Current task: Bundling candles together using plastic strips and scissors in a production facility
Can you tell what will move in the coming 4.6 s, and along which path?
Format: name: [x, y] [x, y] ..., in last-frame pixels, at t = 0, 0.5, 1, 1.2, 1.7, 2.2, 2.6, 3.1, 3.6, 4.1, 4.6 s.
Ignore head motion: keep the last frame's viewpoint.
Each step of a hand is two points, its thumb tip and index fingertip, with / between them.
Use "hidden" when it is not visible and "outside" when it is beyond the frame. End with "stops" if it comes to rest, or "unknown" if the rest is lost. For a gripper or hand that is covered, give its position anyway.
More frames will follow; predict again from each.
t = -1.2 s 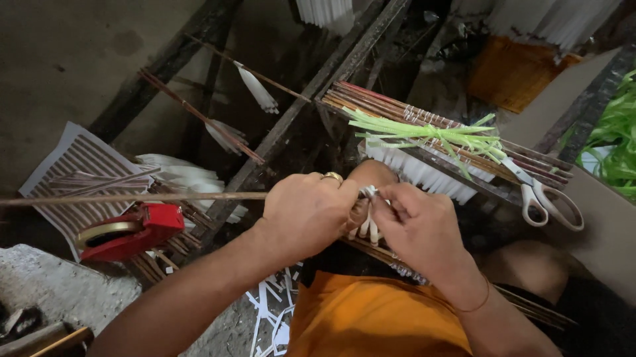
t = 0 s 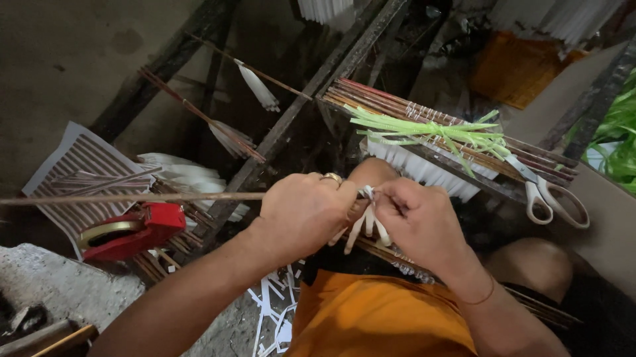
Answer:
thin brown wooden stick: [164, 197] [160, 185] [169, 178] [172, 176] [191, 172] [202, 94] [213, 86] [217, 96] stops
bunch of small white candles: [366, 224] [364, 232] [367, 231] [369, 228] [369, 223] [372, 226] [367, 221] [356, 223] [351, 228] [345, 225] [343, 226]
pale green plastic strip: hidden hidden hidden hidden [359, 210] [406, 267] [400, 263] [369, 181] [341, 177] [369, 186] [377, 181]
left hand: [345, 205]/[342, 198] [343, 203]/[340, 203] [344, 206]/[340, 203] [348, 209]/[337, 206] [350, 207]/[319, 198] [255, 141]/[265, 150] [259, 127]/[273, 130] [357, 194]/[368, 186] [346, 190]/[351, 174] [347, 180]/[362, 185] [345, 185]/[359, 191]
right hand: [379, 198]/[377, 194] [375, 198]/[380, 201] [374, 201]/[357, 195] [379, 200]/[362, 198] [379, 208]/[368, 212] [397, 228]/[388, 234] [391, 227]/[383, 233] [361, 204]/[381, 225] [352, 201]/[367, 225] [397, 163]/[413, 140] [421, 157]/[435, 118]

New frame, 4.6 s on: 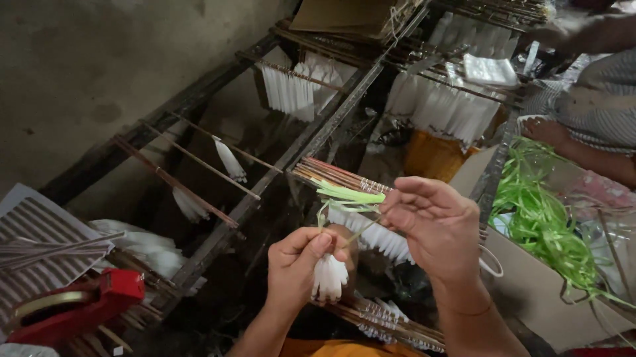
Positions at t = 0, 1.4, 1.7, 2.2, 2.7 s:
bunch of small white candles: [329, 274] [324, 276] [329, 282] [323, 281] [338, 283]
pale green plastic strip: [356, 233] [333, 236] hidden hidden hidden
left hand: [330, 238]/[341, 244] [327, 244]/[326, 258] [326, 251]/[326, 250] [313, 252]/[326, 256] [337, 262]/[327, 254]
right hand: [387, 214]/[395, 186] [338, 255]/[336, 254] [345, 238]/[343, 245] [336, 256]/[340, 256] [346, 262]/[342, 261]

